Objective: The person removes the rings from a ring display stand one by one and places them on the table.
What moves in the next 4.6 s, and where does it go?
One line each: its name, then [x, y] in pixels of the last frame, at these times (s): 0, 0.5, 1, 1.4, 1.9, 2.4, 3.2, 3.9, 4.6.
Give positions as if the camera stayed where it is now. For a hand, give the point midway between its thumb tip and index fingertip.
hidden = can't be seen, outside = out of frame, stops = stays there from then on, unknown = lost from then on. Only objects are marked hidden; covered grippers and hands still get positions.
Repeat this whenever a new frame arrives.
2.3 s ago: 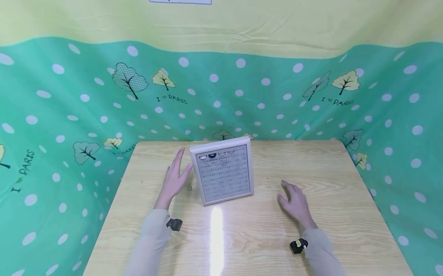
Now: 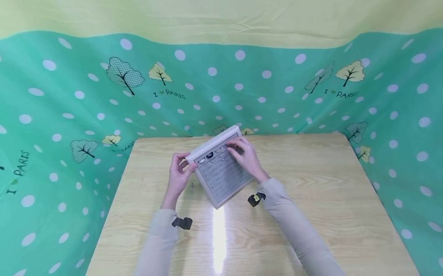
thin silver ring: hidden [228, 146] [238, 146] [257, 152] [271, 159] [283, 165] stops
left hand: [189, 160] [189, 160] [190, 160] [191, 160] [192, 159] [196, 158] [197, 157] [198, 155] [196, 153]
right hand: [225, 146] [226, 146] [237, 147] [257, 153] [272, 161] [284, 167] [285, 169] [285, 170] [280, 164]

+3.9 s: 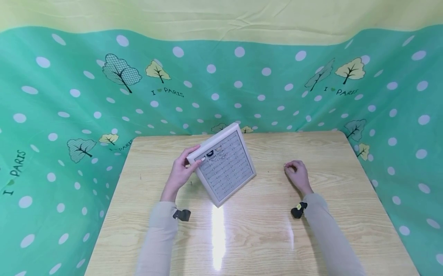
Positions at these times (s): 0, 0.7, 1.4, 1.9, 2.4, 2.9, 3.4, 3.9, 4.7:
thin pale metal ring: hidden hidden hidden hidden hidden [223, 158] [224, 160] [227, 161] [247, 167]
right hand: [284, 168] [279, 163] [249, 158] [234, 158] [222, 158] [221, 158] [221, 161] [226, 163] [245, 170]

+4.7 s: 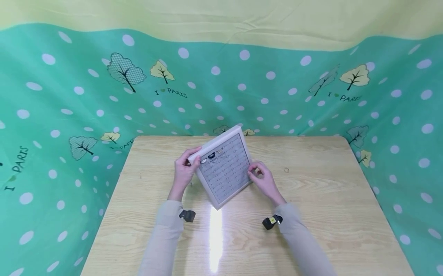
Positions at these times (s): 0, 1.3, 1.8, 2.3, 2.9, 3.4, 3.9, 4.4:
thin pale metal ring: [248, 169] [286, 174] [291, 171] stops
right hand: [247, 173] [287, 176] [292, 173] [293, 173] [293, 174] [294, 171] [281, 165] [267, 162]

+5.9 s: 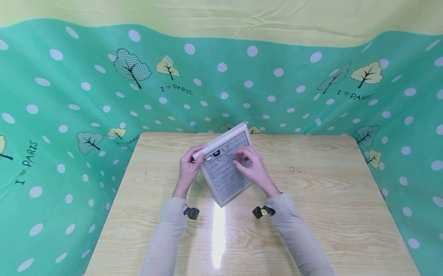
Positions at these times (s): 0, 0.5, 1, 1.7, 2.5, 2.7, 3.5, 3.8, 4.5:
wide white ring: [208, 158] [208, 158] [208, 159] [209, 161] [227, 157] [234, 157] [258, 170] [273, 174] [290, 176]
right hand: [231, 159] [213, 159] [207, 158] [207, 162] [225, 161] [232, 162] [257, 173] [271, 177] [289, 179]

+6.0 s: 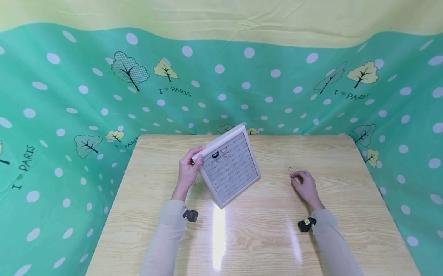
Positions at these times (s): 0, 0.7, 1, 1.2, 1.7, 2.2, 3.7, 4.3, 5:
wide black ring: [215, 155] [215, 155] [215, 155] [215, 155] [215, 155] [215, 155] [215, 156] [216, 157] [232, 158]
right hand: [291, 179] [275, 173] [262, 169] [255, 168] [240, 164] [221, 160] [213, 159] [215, 160] [231, 163]

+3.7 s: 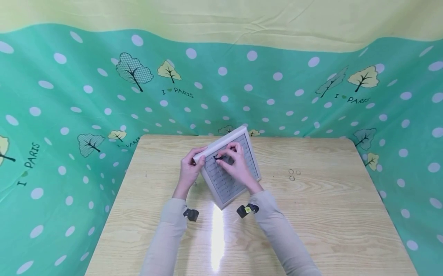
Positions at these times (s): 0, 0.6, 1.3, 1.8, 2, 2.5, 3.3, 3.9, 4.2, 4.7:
wide black ring: [217, 157] [218, 157] [234, 159] [248, 162] [252, 164] [263, 175] [285, 178] [299, 178] stops
right hand: [215, 159] [217, 161] [233, 163] [246, 166] [250, 168] [262, 178] [284, 181] [300, 181] stops

